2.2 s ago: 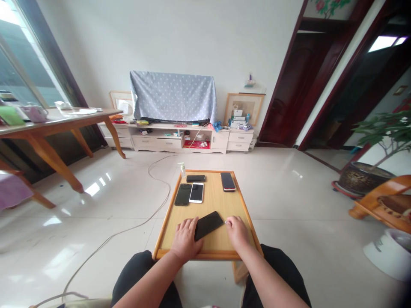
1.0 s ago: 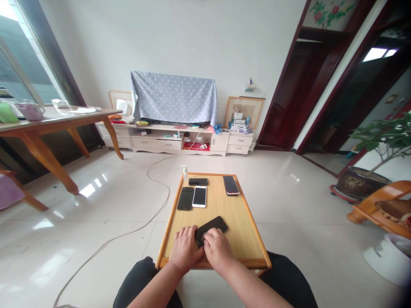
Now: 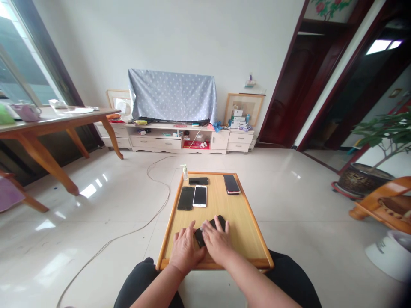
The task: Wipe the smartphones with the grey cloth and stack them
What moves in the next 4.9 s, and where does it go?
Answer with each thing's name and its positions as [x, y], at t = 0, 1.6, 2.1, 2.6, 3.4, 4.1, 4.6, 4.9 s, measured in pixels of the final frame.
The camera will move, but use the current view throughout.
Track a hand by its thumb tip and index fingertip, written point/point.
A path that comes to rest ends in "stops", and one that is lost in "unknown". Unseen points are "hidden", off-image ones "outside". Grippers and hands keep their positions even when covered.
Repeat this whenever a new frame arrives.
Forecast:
small grey cloth: [205, 226] hidden [204, 236] [220, 234] [203, 240] [214, 233] [222, 228] [227, 225]

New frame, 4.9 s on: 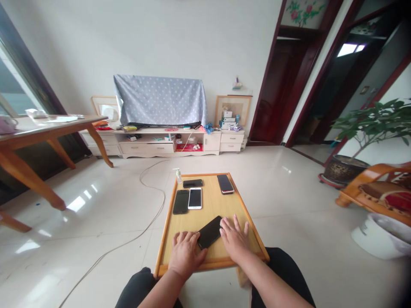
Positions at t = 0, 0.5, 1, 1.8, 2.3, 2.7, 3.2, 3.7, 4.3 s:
black smartphone: [209, 233] [210, 232] [209, 232] [207, 235] [211, 237] [217, 238] [222, 238] [232, 235] [221, 230]
small grey cloth: [222, 225] [214, 229] [217, 223] hidden hidden hidden hidden [245, 232] [243, 234]
left hand: [204, 250]/[201, 236] [203, 248]/[202, 235] [203, 247]/[202, 235] [204, 249]/[201, 235] [203, 250]/[197, 231] [210, 251]/[203, 238] [220, 248]/[213, 237] [219, 245]/[218, 242] [208, 227]/[210, 231]
right hand: [221, 231]/[220, 222] [217, 237]/[214, 227] [214, 233]/[210, 225] [214, 226]/[208, 219] [222, 236]/[218, 224] [226, 236]/[222, 224] [232, 237]/[227, 225] [248, 234]/[244, 230] [249, 233]/[243, 229]

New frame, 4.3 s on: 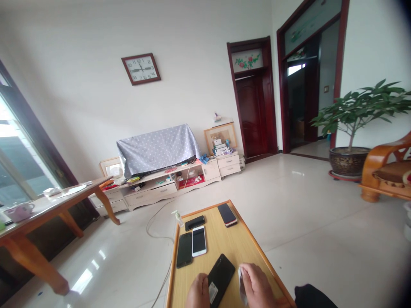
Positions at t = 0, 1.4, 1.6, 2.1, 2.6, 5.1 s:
black smartphone: [220, 277] [206, 291] [202, 292] [201, 291] [197, 295] [204, 289]
small grey cloth: [241, 277] [206, 288] [210, 274] [193, 298] [205, 265] [213, 269]
left hand: [205, 277]/[210, 281] outside/[192, 290] outside/[190, 289] outside/[183, 285] outside/[185, 287] unknown
right hand: [245, 273]/[241, 270] [210, 301]/[208, 289] [208, 294]/[209, 281] outside/[195, 285] [204, 283]/[205, 264] [214, 258]/[214, 266]

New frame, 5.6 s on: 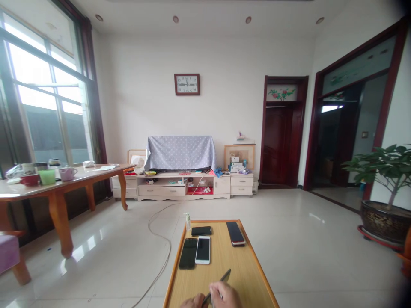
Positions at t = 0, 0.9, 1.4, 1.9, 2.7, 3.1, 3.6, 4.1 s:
black smartphone: [217, 284] [221, 273] [224, 272] [231, 278] [224, 262] [225, 266] [226, 273] [217, 266]
small grey cloth: [229, 271] [234, 264] [234, 269] [235, 266] [224, 284] [231, 267] [234, 251] [220, 284]
right hand: [215, 280]/[213, 290] [237, 253]/[237, 253] [239, 259]/[240, 260] [240, 256]/[248, 244] [229, 268]/[243, 244] [233, 259]/[248, 239] [235, 241]/[251, 226] [225, 275]/[238, 253]

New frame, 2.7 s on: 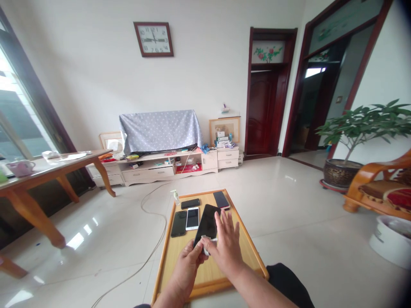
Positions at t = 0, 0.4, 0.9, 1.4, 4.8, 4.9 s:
black smartphone: [207, 227] [208, 230] [210, 235] [202, 232] [221, 199] [221, 199]
small grey cloth: [206, 245] [212, 230] [215, 217] [203, 245] [198, 244] [198, 244]
left hand: [203, 244]/[205, 244] [201, 245]/[203, 245] [203, 248]/[203, 255] [196, 245]/[198, 248] [191, 248]/[190, 244] [190, 248]/[190, 243]
right hand: [208, 233]/[220, 210] [212, 224]/[226, 205] [214, 209]/[229, 194] [206, 239]/[217, 218] [194, 204]/[192, 199] [189, 213]/[187, 209]

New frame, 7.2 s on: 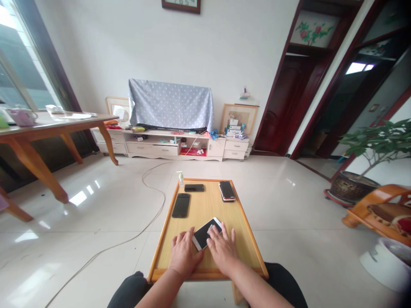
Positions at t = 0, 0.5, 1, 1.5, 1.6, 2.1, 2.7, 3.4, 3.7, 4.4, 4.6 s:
white smartphone: [207, 234] [209, 232] [206, 233] [208, 232] [208, 232] [212, 233] [219, 229] [212, 238] stops
small grey cloth: [212, 230] [212, 226] [212, 222] [219, 228] [214, 229] [214, 236] [228, 219] [220, 231] [218, 233] [212, 234] [211, 232]
left hand: [198, 250]/[195, 229] [195, 247]/[194, 228] [199, 248]/[194, 226] [199, 249]/[195, 227] [199, 249]/[195, 227] [203, 248]/[200, 233] [208, 238]/[209, 238] [198, 236]/[199, 241] [208, 251]/[201, 236] [205, 255]/[200, 240] [205, 255]/[200, 240]
right hand: [210, 240]/[208, 229] [199, 248]/[192, 237] [206, 229]/[203, 221] [217, 237]/[214, 228] [212, 232]/[211, 223] [217, 244]/[211, 233] [233, 220]/[228, 215] [225, 236]/[219, 234] [221, 239]/[217, 230] [212, 246]/[210, 233] [212, 241]/[208, 231]

